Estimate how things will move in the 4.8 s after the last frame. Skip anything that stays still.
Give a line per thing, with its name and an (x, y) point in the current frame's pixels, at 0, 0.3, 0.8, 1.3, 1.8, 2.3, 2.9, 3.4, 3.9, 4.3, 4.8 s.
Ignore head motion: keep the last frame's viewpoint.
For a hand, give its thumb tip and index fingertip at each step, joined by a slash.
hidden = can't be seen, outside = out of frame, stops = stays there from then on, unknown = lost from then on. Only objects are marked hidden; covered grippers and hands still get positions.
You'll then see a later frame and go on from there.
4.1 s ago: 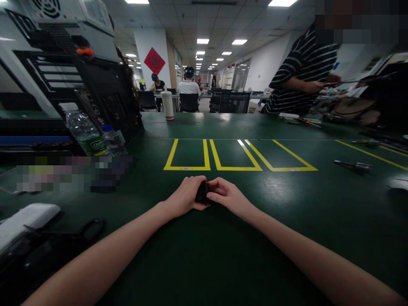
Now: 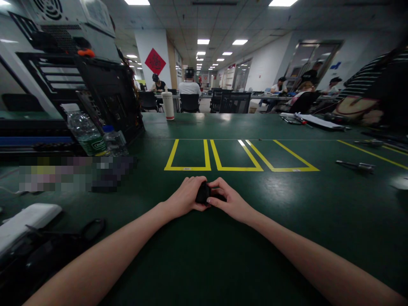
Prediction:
right hand: (210, 200)/(208, 190) (210, 195)/(208, 189) (210, 199)/(208, 190) (211, 197)/(209, 187) (211, 194)/(208, 184) (211, 192)/(208, 184) (211, 192)/(207, 185) (211, 191)/(207, 185) (211, 193)/(208, 189) stops

